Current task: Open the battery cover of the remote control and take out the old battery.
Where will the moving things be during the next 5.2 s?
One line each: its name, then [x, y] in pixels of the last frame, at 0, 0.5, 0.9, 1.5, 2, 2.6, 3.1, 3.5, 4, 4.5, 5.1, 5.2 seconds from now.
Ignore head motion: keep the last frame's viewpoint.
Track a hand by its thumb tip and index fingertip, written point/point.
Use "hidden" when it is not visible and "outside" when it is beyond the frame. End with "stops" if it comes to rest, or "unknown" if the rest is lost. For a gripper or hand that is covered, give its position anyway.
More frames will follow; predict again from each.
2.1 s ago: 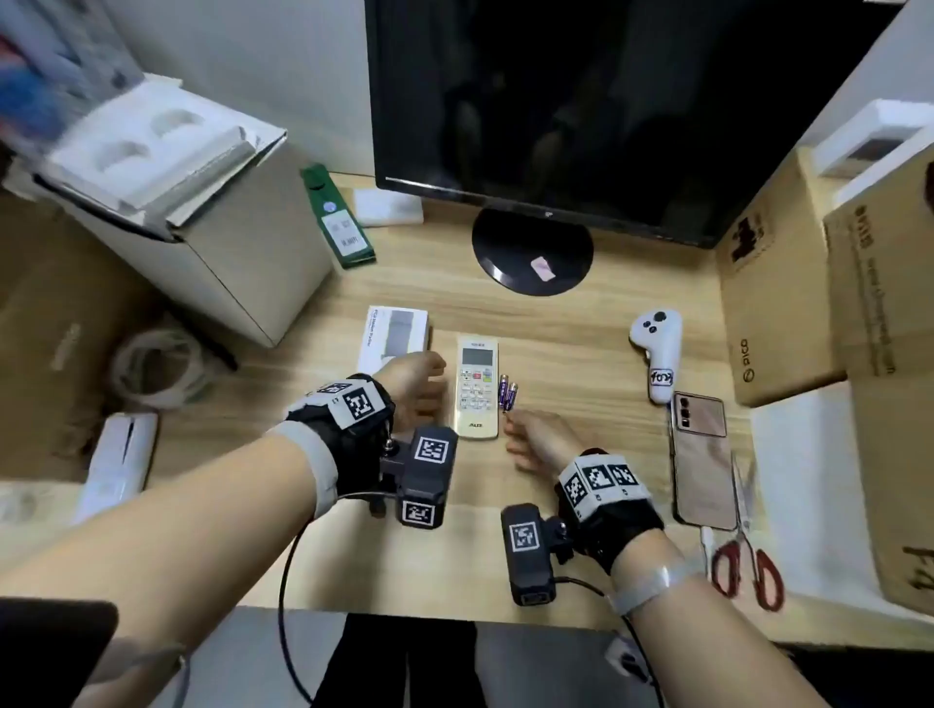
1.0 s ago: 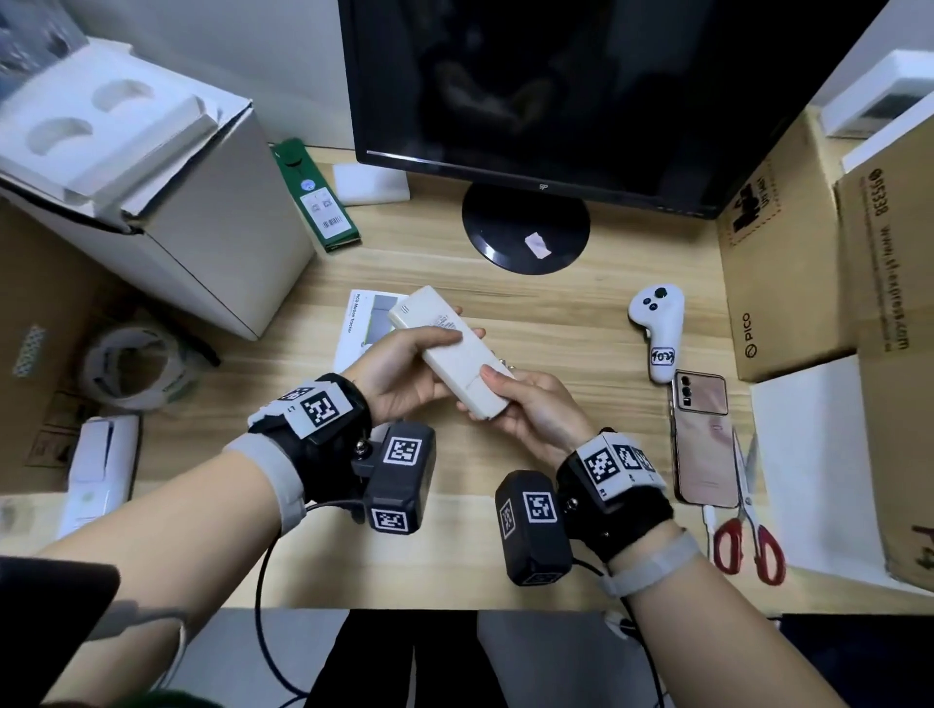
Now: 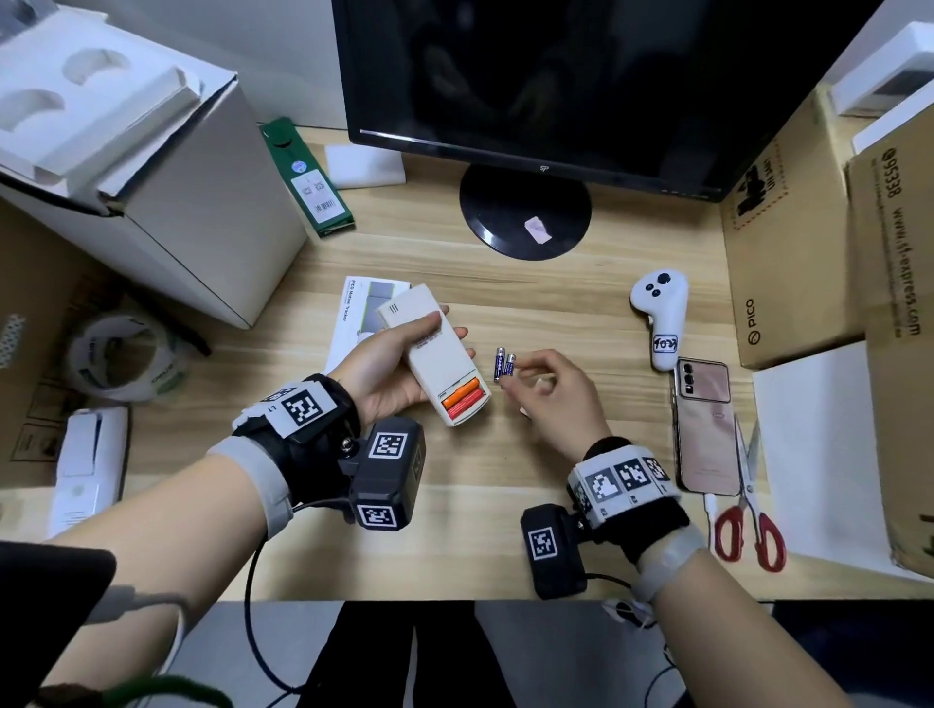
white remote control: [436, 355] [436, 351] [425, 338] [462, 398] [461, 397] [464, 396] [464, 398] [465, 400] [458, 404] [453, 406] [451, 399] [459, 369]
white battery cover: [541, 387] [527, 416] stops
orange battery: [461, 393] [464, 389] [464, 363] [480, 353] hidden hidden hidden hidden hidden [498, 362] [539, 370] [534, 372]
red battery: [466, 403] [470, 398] [472, 369] [484, 343] [488, 346] [492, 345] [491, 346] [495, 347] [486, 351] [477, 355] [493, 355] [513, 356]
left hand: [439, 319]/[452, 313] [441, 314]/[456, 300] [432, 312]/[429, 295] [479, 394]/[496, 382] [476, 403]/[493, 380] [477, 401]/[494, 382] [476, 403]/[493, 386] [478, 404]/[494, 383] [485, 408]/[490, 387] [467, 403]/[483, 388] [461, 374]/[479, 379] [432, 330]/[446, 345]
right hand: [500, 381]/[511, 364] [443, 399]/[461, 365] [463, 378]/[478, 367] [486, 342]/[490, 325] [472, 351]/[476, 330] [473, 348]/[477, 327] [478, 349]/[477, 331] [477, 350]/[481, 330] [474, 352]/[477, 340] [502, 341]/[483, 339] [496, 360]/[494, 374] [505, 363]/[511, 377]

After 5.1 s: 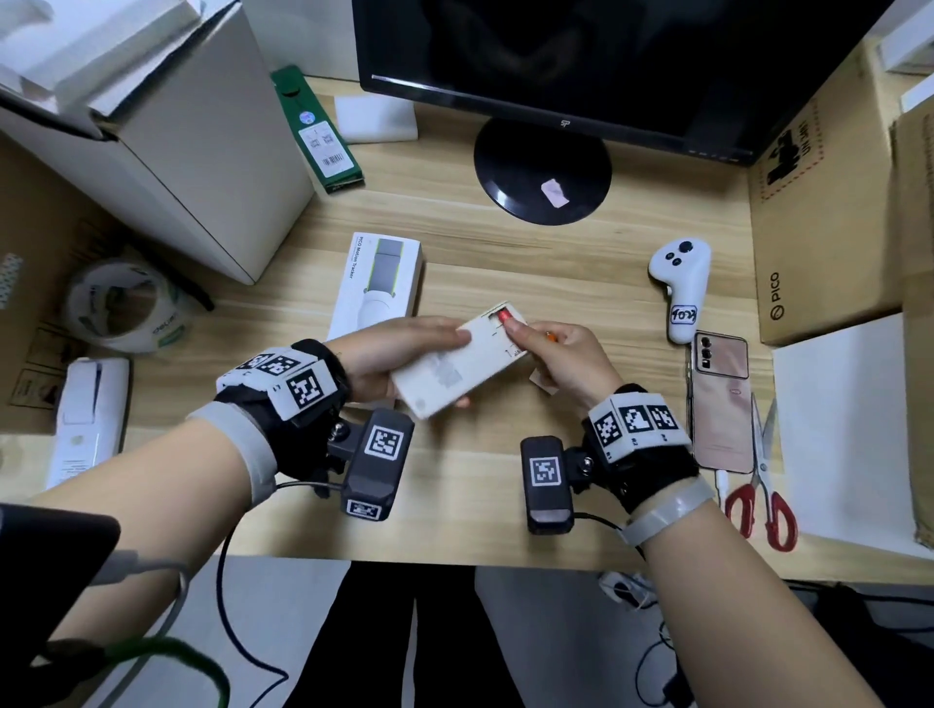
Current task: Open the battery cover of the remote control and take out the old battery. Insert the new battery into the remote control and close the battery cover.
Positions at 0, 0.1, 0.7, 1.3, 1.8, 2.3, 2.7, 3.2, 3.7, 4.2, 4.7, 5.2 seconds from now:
white remote control: [460, 361] [469, 329] [473, 291] [480, 292] [462, 294] [425, 268] [387, 254] [421, 273] [438, 280] [442, 283] [440, 285] [443, 294]
orange battery: [552, 334] [546, 336] [514, 344] [501, 343] [500, 351] [498, 359] hidden hidden hidden hidden hidden hidden
red battery: [505, 317] [525, 318] [481, 350] [484, 350] [492, 328] [489, 330] hidden hidden hidden hidden hidden hidden
purple battery: hidden hidden hidden hidden hidden hidden hidden [517, 332] [493, 304] [455, 315] [455, 317] [464, 325]
left hand: [471, 334]/[489, 341] [442, 287]/[456, 304] [471, 293]/[481, 259] [478, 300]/[483, 263] [462, 293]/[469, 268] [423, 266]/[430, 244] [385, 253]/[391, 221] [409, 247]/[428, 240] [423, 257]/[445, 247] [424, 264]/[446, 251] [432, 267]/[445, 255] [467, 323]/[454, 270]
right hand: [507, 322]/[505, 337] [517, 326]/[523, 340] [455, 350]/[480, 346] [452, 350]/[470, 356] [507, 315]/[484, 318] [482, 317]/[480, 324] [457, 325]/[450, 316] [518, 340]/[518, 344] [482, 316]/[496, 304] [460, 310]/[467, 306] [473, 304]/[473, 308] [474, 318]/[474, 308]

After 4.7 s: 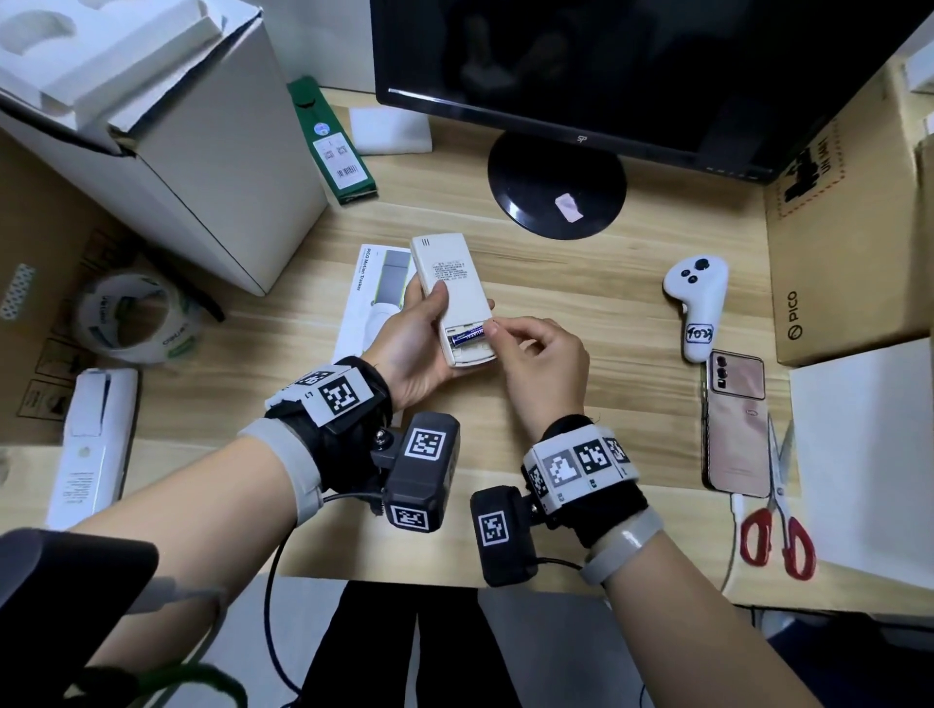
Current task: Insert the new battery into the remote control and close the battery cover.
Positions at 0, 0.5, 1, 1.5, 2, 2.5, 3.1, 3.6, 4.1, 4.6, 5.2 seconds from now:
white remote control: [454, 301] [457, 310] [459, 312] [401, 266] [406, 265] [438, 275] [462, 295] [464, 292] [465, 298] [459, 304] [456, 299]
white battery cover: [576, 376] [576, 376] [576, 376] [576, 376] [576, 376] [576, 376] [576, 376] [576, 376] [576, 376] [576, 376] [537, 370]
purple battery: [468, 334] [478, 342] [469, 353] [411, 310] [414, 309] [446, 318] [460, 328] [473, 328] [472, 338] [482, 341] [473, 339]
purple battery: [498, 338] [498, 338] [498, 338] [498, 338] [446, 323] [482, 291] [470, 316] [485, 326] [480, 337] [493, 342] [492, 348]
left hand: [446, 283]/[460, 271] [481, 340]/[468, 286] [472, 351]/[472, 288] [396, 251]/[404, 238] [392, 246]/[409, 238] [426, 253]/[444, 248] [452, 274]/[468, 260] [451, 271]/[464, 257] [454, 281]/[467, 264] [478, 353]/[462, 277] [466, 299]/[457, 274]
right hand: [488, 321]/[487, 325] [488, 336]/[488, 324] [482, 348]/[475, 343] [451, 342]/[464, 328] [461, 346]/[465, 346] [481, 321]/[494, 303] [464, 334]/[462, 314] [455, 336]/[490, 301] [467, 341]/[477, 322] [550, 408]/[587, 379] [543, 364]/[554, 361]

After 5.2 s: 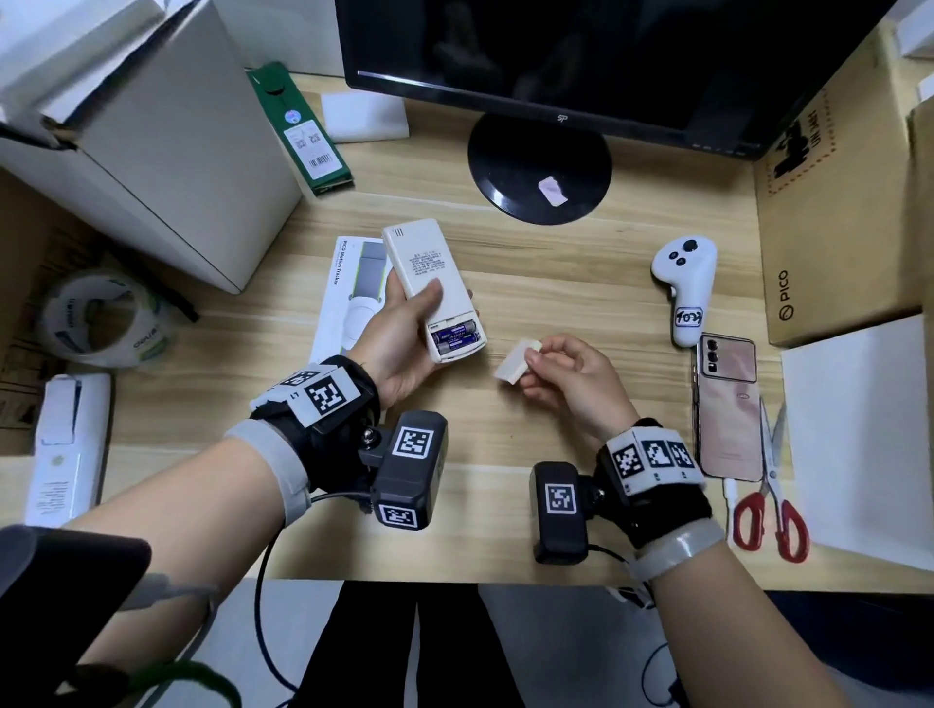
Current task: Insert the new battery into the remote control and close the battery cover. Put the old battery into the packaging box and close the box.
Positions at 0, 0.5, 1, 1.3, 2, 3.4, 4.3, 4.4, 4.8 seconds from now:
white remote control: [435, 290] [438, 289] [429, 287] [433, 288] [428, 282] [492, 338] [485, 350] stops
white battery cover: [515, 362] [478, 339] [461, 330] [458, 336] [458, 326] hidden hidden hidden hidden
white packaging box: [352, 302] [352, 302] [352, 302] [352, 302] [352, 302] [352, 302] [352, 302] [352, 302] [340, 324]
left hand: [445, 290]/[435, 264] [443, 287]/[439, 266] [448, 292]/[434, 264] [451, 314]/[442, 263] [450, 304]/[440, 267] [470, 322]/[501, 317] [437, 292]/[456, 281] [393, 284]/[409, 262] [380, 330]/[351, 336]
right hand: [527, 355]/[538, 351] [495, 343]/[505, 340] [480, 332]/[500, 325] [474, 340]/[471, 333] [475, 322]/[473, 333] [494, 337]/[492, 323] [532, 314]/[523, 318] [511, 311]/[499, 312] [380, 356]/[385, 375]

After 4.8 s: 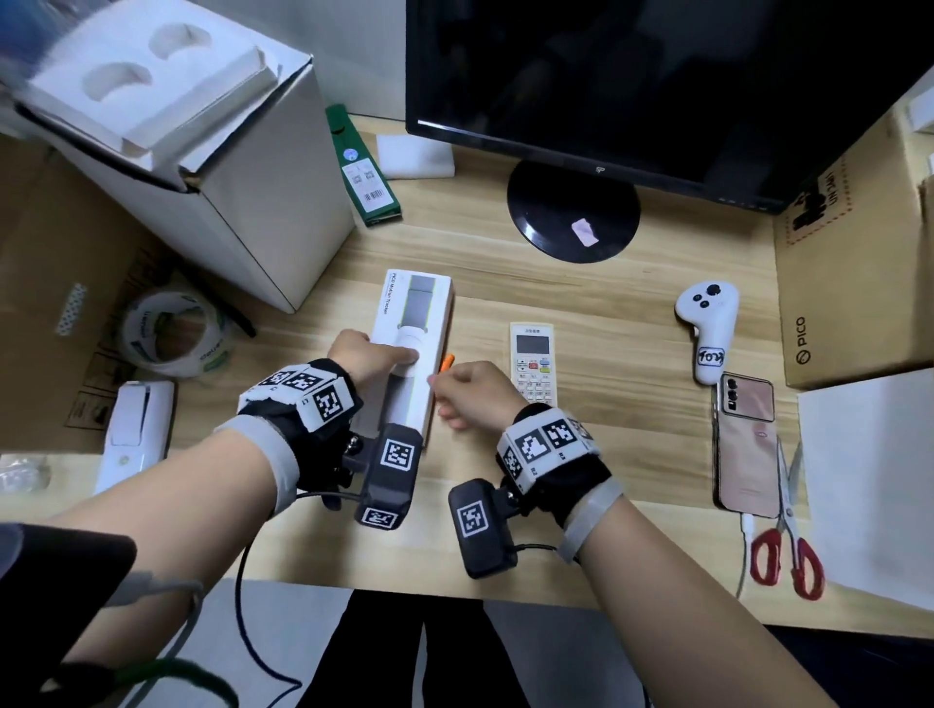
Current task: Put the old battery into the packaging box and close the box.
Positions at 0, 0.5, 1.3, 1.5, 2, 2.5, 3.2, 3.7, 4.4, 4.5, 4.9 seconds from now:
orange battery: [445, 365] [445, 365] [445, 365] [445, 365] [445, 365] [445, 365] [445, 365] [445, 365] [441, 366] [445, 372] [473, 340]
red battery: hidden hidden hidden hidden hidden [432, 347] [432, 347] [432, 347] [434, 362] [445, 370] [470, 336]
white packaging box: [404, 352] [431, 281] [468, 313] [461, 301] [477, 315] [483, 275] [516, 312] [463, 260] [447, 244] [449, 256] [463, 273]
left hand: [425, 355]/[394, 358] [431, 279]/[463, 297] [462, 304]/[431, 258] [469, 313]/[441, 283] [436, 320]/[440, 294] [393, 241]/[340, 208] [423, 261]/[414, 292] [381, 240]/[398, 250] [393, 249]/[412, 252] [394, 251]/[413, 257] [397, 260]/[403, 262]
right hand: [424, 379]/[428, 397] [459, 303]/[442, 313] [487, 318]/[500, 302] [461, 368]/[518, 291] [544, 322]/[518, 294] [587, 321]/[556, 253] [621, 243]/[603, 241] [521, 338]/[514, 342] [447, 390]/[426, 356] [448, 388]/[438, 363] [463, 389]/[453, 378]

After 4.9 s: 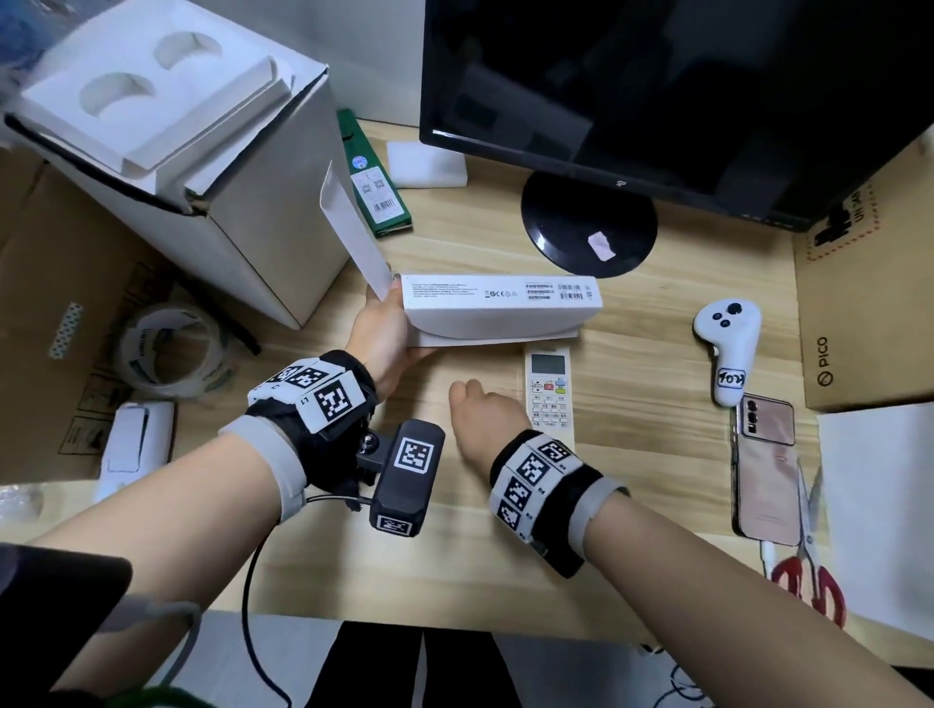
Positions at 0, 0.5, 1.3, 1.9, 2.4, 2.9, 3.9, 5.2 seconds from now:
orange battery: [495, 369] [549, 318] [488, 360] [520, 381] hidden hidden hidden hidden
red battery: [487, 360] [531, 308] [471, 353] [491, 370] hidden hidden hidden hidden
white packaging box: [492, 308] [495, 306] [506, 326] [509, 333] [514, 335] [525, 324] [504, 350] [497, 363]
left hand: [411, 279]/[416, 279] [419, 303]/[428, 298] [430, 366]/[428, 309] [456, 319]/[436, 300] [471, 364]/[462, 326] [470, 374]/[465, 330] [506, 358]/[518, 341] [492, 322]/[518, 347]
right hand: [476, 410]/[465, 398] [518, 316]/[497, 293] [598, 274]/[588, 275] [598, 284]/[592, 276] [595, 286]/[584, 280] [663, 285]/[686, 325] [491, 372]/[508, 334] [501, 353]/[487, 316]

